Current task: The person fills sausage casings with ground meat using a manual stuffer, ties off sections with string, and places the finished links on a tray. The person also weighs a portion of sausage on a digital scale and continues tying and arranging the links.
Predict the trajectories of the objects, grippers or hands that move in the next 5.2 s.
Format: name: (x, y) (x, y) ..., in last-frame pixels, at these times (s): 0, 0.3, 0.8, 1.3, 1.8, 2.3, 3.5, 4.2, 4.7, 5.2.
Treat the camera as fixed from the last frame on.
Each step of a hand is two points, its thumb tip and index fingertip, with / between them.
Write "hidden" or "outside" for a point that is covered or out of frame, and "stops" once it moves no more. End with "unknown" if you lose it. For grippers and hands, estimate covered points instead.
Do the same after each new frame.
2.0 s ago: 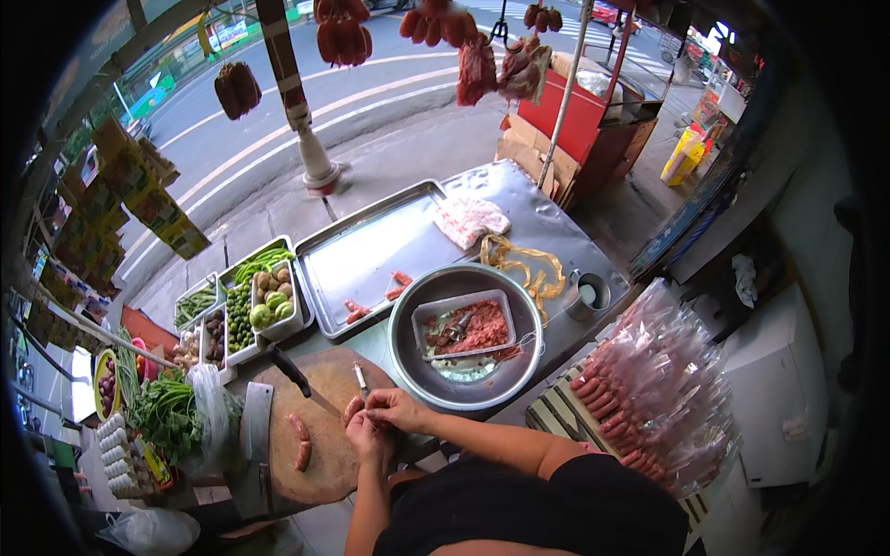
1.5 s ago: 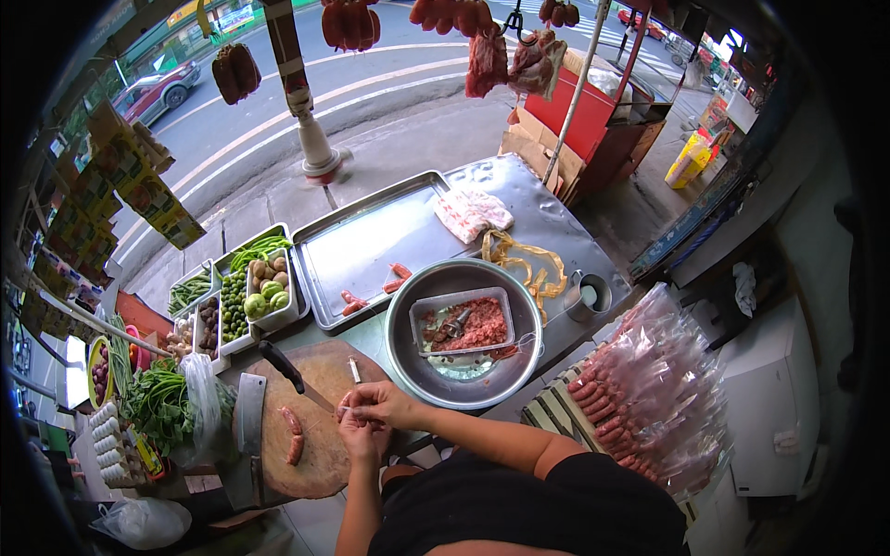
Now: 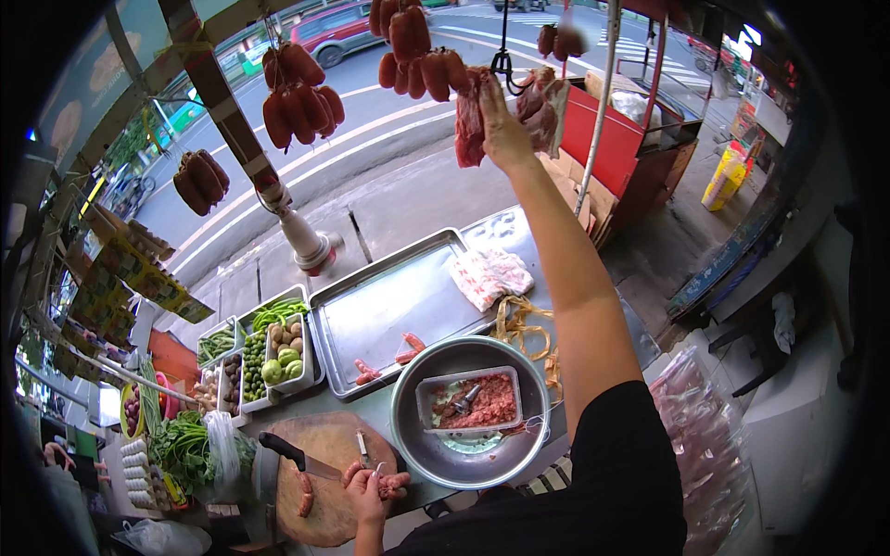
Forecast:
bunch of sausages tied with string: (389, 485) (392, 479) (388, 477) (371, 473) (362, 470) (363, 479) (362, 490) stops
left hand: (374, 471)/(379, 478) (380, 466)/(383, 471) (386, 460)/(391, 466) (371, 448)/(375, 451) (368, 465)/(374, 464) (366, 470)/(366, 471) (345, 483)/(343, 476) (351, 489)/(348, 478) (355, 489)/(351, 479) (361, 486)/(362, 481)
right hand: (494, 118)/(486, 77) (494, 119)/(486, 77) (434, 294)/(420, 283) (394, 444)/(392, 443) (378, 439)/(385, 443) (368, 474)/(374, 470) (355, 479)/(352, 481) (356, 480)/(352, 479) (364, 485)/(363, 484) (352, 481)/(349, 480)

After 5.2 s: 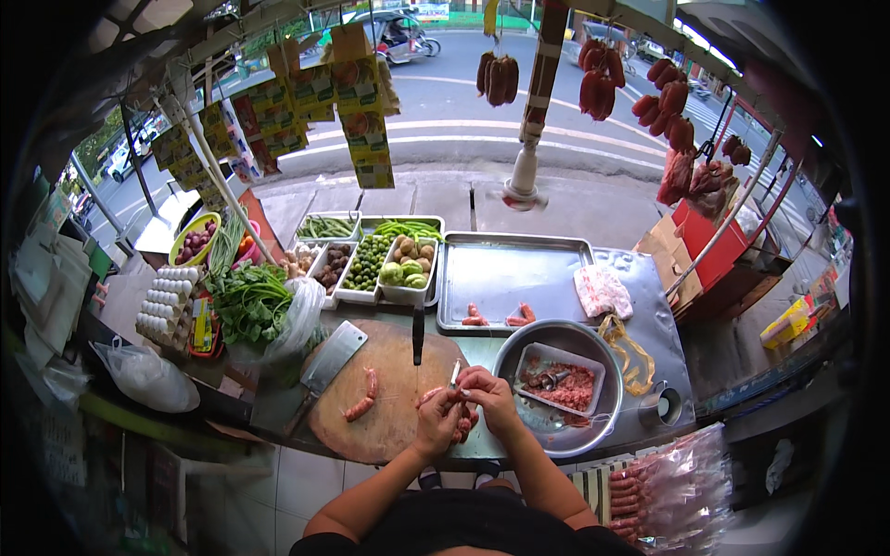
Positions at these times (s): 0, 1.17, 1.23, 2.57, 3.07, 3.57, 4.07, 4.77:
bunch of sausages tied with string: (463, 414) (481, 384) (486, 361) hidden hidden hidden hidden hidden
pair of linked pink sausages: (367, 398) (367, 398) (367, 398) (367, 398) (367, 398) (372, 388) (389, 380) (435, 379)
small pink sausage link: (473, 310) (473, 310) (473, 310) (473, 310) (473, 310) (474, 310) (472, 319) (494, 367)
left hand: (460, 405)/(464, 400) (460, 379)/(461, 355) (450, 387)/(450, 359) (333, 445)/(340, 440) (359, 430)/(353, 411) (371, 394)/(352, 391) (395, 382)/(372, 366) (405, 441)/(404, 409)
right hand: (463, 394)/(460, 392) (499, 332)/(488, 330) (510, 282)/(497, 272) unknown

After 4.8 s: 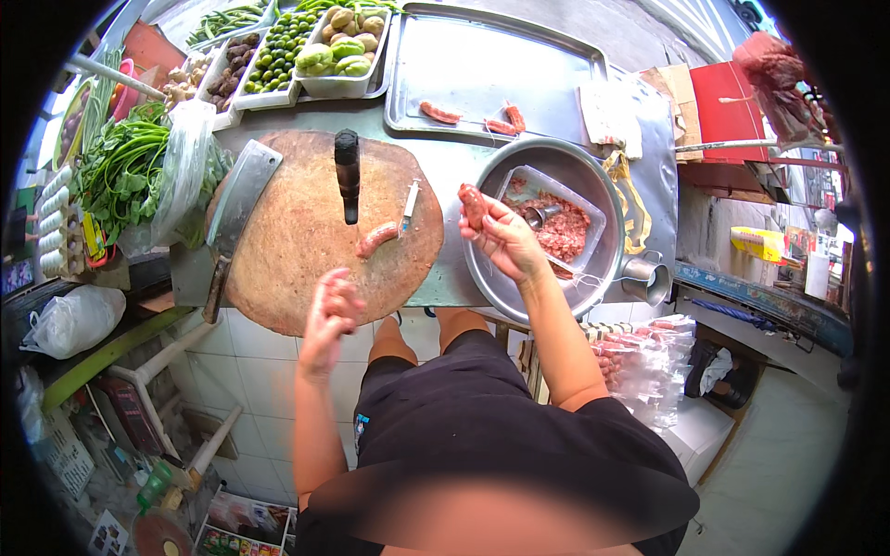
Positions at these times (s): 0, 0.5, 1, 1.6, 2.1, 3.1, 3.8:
pair of linked pink sausages: (382, 216) (446, 224) (445, 219) (439, 240) (453, 202) (448, 212) (445, 254)
small pink sausage link: (473, 207) (504, 210) (461, 212) (454, 230) (473, 193) (461, 203) (464, 253)
small pink sausage link: (499, 126) (499, 126) (499, 126) (491, 127) (539, 165) (477, 198) (480, 242)
small pink sausage link: (516, 117) (516, 117) (516, 117) (516, 117) (516, 117) (512, 117) (535, 192)
left hand: (347, 319)/(342, 266) (456, 238)/(448, 186) (437, 195)/(445, 174) (416, 224)/(445, 191) (436, 183)/(462, 154) (426, 195)/(457, 167) (435, 235)/(465, 208)
right hand: (485, 214)/(469, 192) (498, 227)/(495, 191) (479, 244)/(470, 203) (489, 132)/(495, 127) (536, 166)/(533, 156) (512, 118)/(517, 111) (537, 205)/(527, 186)

